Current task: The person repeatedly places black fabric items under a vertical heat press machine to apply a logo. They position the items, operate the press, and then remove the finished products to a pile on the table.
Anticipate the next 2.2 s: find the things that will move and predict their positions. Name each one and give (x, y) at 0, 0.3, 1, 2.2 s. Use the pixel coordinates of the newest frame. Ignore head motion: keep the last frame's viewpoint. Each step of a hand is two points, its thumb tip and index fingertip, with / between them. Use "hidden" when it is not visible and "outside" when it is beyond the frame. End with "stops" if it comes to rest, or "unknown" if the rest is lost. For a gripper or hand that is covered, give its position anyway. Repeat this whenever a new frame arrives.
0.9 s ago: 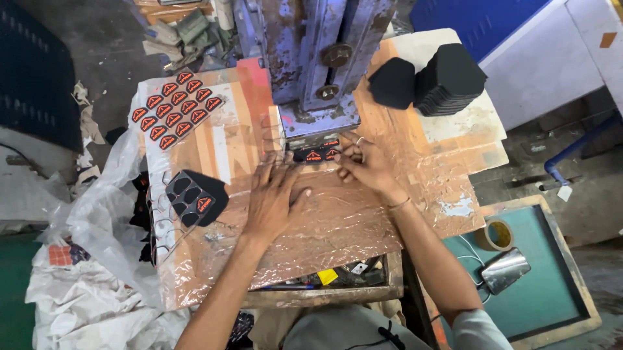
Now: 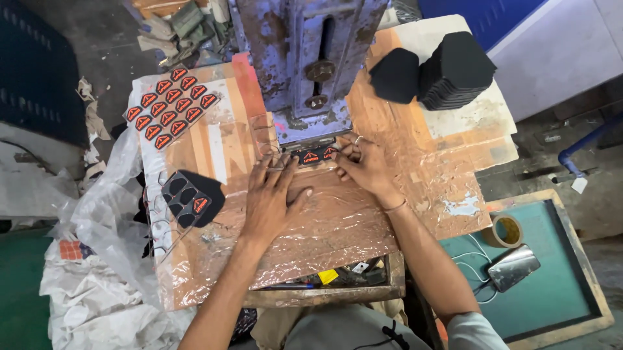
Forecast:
black fabric piece with red logo and clear backing film: (193, 199) (193, 199) (277, 219) (109, 231)
left hand: (308, 191)/(293, 158) (306, 193)/(292, 159) (268, 204)/(260, 201) (170, 187)/(135, 170)
right hand: (335, 157)/(334, 138) (336, 162)/(336, 139) (293, 221)/(285, 196) (340, 252)/(332, 237)

